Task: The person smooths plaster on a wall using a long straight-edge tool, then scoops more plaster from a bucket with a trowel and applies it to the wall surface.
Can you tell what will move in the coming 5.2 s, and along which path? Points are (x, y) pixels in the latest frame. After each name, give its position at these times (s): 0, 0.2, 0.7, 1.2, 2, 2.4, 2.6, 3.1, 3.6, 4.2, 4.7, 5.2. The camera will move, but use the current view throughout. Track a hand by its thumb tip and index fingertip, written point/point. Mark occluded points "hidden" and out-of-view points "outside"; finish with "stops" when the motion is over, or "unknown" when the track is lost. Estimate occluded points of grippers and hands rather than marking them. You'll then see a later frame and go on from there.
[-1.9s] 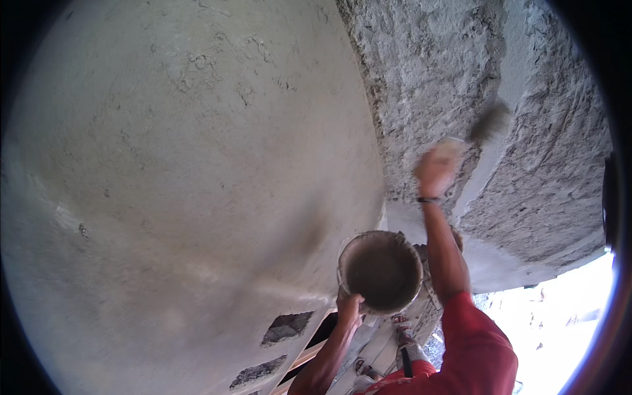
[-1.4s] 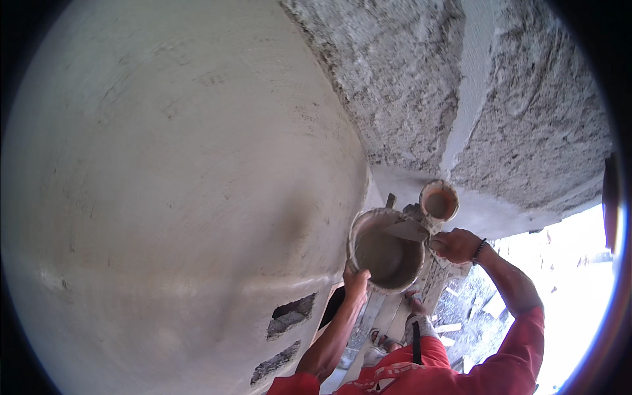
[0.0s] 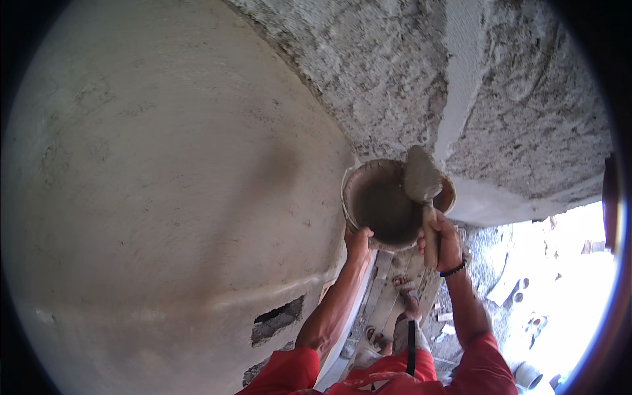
grey mortar-coated bucket with wire handle: (387, 204) (380, 213) (361, 238) (388, 249) (405, 245) (379, 217) (371, 211) (359, 231) (349, 250) (404, 248) (396, 233) (379, 220)
wooden-handled trowel: (427, 200) (461, 165) (349, 128) (435, 230) (411, 258) (403, 240) (401, 221) (485, 114) (381, 121) (418, 240) (407, 251) (411, 221)
left hand: (370, 232)/(362, 216) (364, 241)/(354, 225) (348, 265)/(341, 253) (364, 272)/(357, 252) (380, 261)/(377, 242) (360, 246)/(353, 229) (355, 240)/(346, 223) (338, 264)/(330, 248) (335, 279)/(326, 263) (383, 266)/(380, 251) (373, 255)/(371, 239) (364, 243)/(357, 228)
right hand: (437, 220)/(428, 210) (459, 183)/(454, 171) (376, 143)/(377, 134) (429, 266)/(429, 256) (422, 269)/(422, 273) (417, 252)/(411, 250) (417, 240)/(407, 233) (458, 122)/(458, 112) (395, 161)/(392, 142) (432, 252)/(433, 252) (421, 259)/(416, 259) (420, 239)/(414, 229)

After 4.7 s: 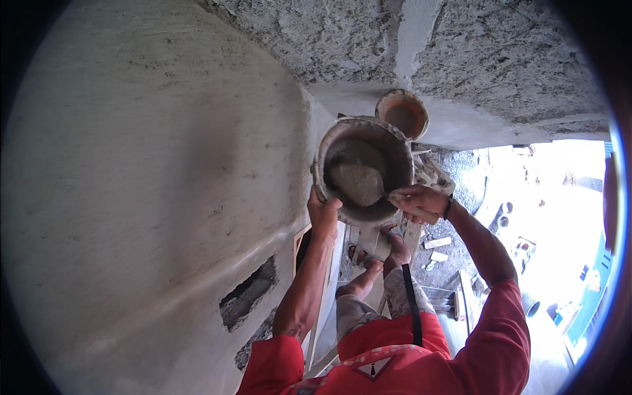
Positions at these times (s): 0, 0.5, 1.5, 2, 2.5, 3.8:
grey mortar-coated bucket with wire handle: (363, 171) (338, 156) (340, 182) (354, 169) (337, 163) (336, 176)
wooden-handled trowel: (380, 193) (381, 154) (360, 162) (365, 170) (353, 173) (316, 96)
left hand: (337, 204)/(331, 183) (324, 188)/(312, 171) (330, 200)/(321, 187) (339, 181)/(332, 167) (327, 180)/(318, 170) (329, 193)/(320, 183)
right hand: (401, 203)/(394, 202) (397, 178)/(386, 163) (379, 171)/(370, 160) (374, 175)/(374, 174) (364, 174)/(361, 176) (331, 114)/(324, 101)

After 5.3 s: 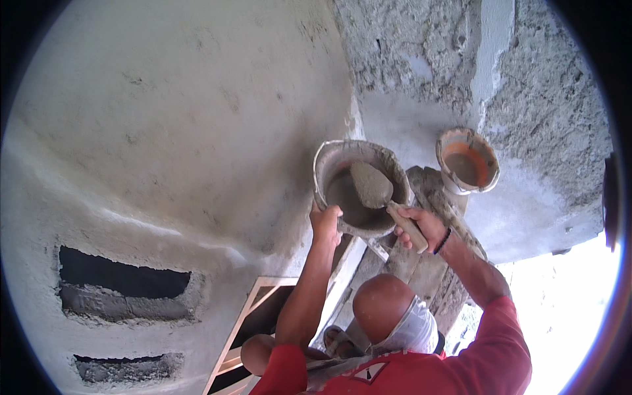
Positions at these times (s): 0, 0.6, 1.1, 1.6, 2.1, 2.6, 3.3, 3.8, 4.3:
grey mortar-coated bucket with wire handle: (361, 189) (353, 200) (369, 216) (374, 223) (380, 212) (362, 203) (333, 250) (333, 263) (376, 224)
wooden-handled trowel: (385, 201) (465, 99) (368, 76) (401, 207) (396, 226) (378, 217) (465, 157) (413, 201) (388, 221)
left hand: (339, 211)/(330, 194) (334, 223)/(324, 206) (344, 237)/(338, 222) (358, 235)/(346, 216) (360, 223)/(348, 200) (341, 228)/(333, 210) (310, 271)/(304, 252) (312, 278)/(306, 259) (348, 235)/(343, 212)
right hand: (403, 210)/(395, 215) (463, 109)/(456, 101) (394, 110)/(390, 81) (421, 217)/(421, 207) (406, 227)/(407, 230) (395, 223)/(387, 224) (439, 163)/(452, 152) (425, 234)/(421, 213) (399, 234)/(400, 228)

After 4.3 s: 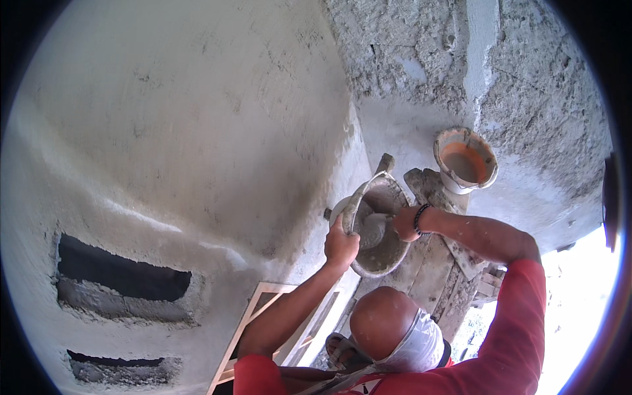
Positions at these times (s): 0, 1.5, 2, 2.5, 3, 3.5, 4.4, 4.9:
grey mortar-coated bucket with wire handle: (373, 226) (353, 213) (357, 212) (400, 177) (377, 168) (361, 181) (352, 203) (391, 182)
wooden-handled trowel: (385, 223) (476, 115) (396, 184) (396, 204) (379, 206) (435, 149) (393, 184) (390, 197)
left hand: (345, 239)/(339, 216) (326, 251)/(316, 236) (333, 249)/(322, 232) (362, 215)/(355, 193) (342, 209)/(332, 190) (331, 221)/(318, 204) (330, 244)/(318, 228) (363, 213)/(352, 192)
right hand: (397, 235)/(397, 230) (448, 120)/(454, 114) (415, 200)/(408, 187) (407, 211)/(408, 213) (400, 209)/(388, 213) (442, 166)/(433, 158) (410, 204)/(403, 195) (405, 208)/(404, 209)

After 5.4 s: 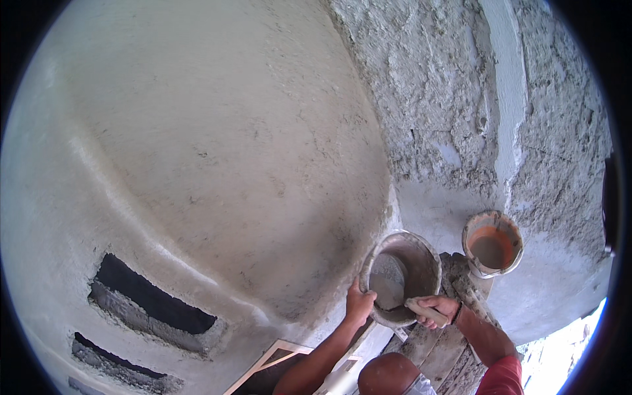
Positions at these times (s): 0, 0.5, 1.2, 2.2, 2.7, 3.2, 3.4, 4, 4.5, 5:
grey mortar-coated bucket with wire handle: (401, 278) (380, 263) (363, 289) (432, 327) (443, 326) stops
wooden-handled trowel: (404, 298) (430, 225) (483, 139) (442, 356) stops
left hand: (375, 294)/(370, 276) (357, 286)/(350, 268) (346, 313)/(339, 296) (404, 345)/(404, 329) (422, 345)/(399, 325) (325, 352)/(328, 326) (167, 377)/(175, 347) unknown
right hand: (423, 300)/(413, 307) (446, 238)/(435, 241) (450, 155)/(463, 149) (463, 322)/(462, 311) (444, 289)/(442, 275) (361, 278)/(352, 276) (369, 287)/(358, 283) (297, 391)/(304, 383) outside outside

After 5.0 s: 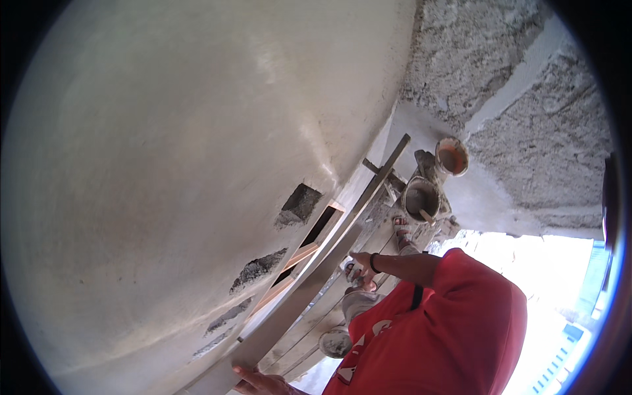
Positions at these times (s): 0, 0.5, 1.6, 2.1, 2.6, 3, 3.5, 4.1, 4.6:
long metal straight-edge: (288, 310) (326, 248) (328, 198) (333, 179) (329, 161) (321, 145) (297, 120) (320, 200) (329, 254)
left hand: (236, 369)/(225, 365) (272, 299)/(269, 289) (307, 209)/(303, 210) (295, 214)/(292, 212) (271, 229)/(271, 222) (249, 241)/(250, 232) (216, 264)/(220, 248) (214, 331)/(213, 313) (240, 345)/(231, 323)
right hand: (349, 255)/(353, 263) (370, 197)/(364, 200) (369, 152)/(363, 152) (377, 128)/(371, 130) (378, 108)/(373, 112) (377, 89)/(373, 93) (365, 55)/(363, 62) (376, 179)/(375, 176) (406, 219)/(396, 220)

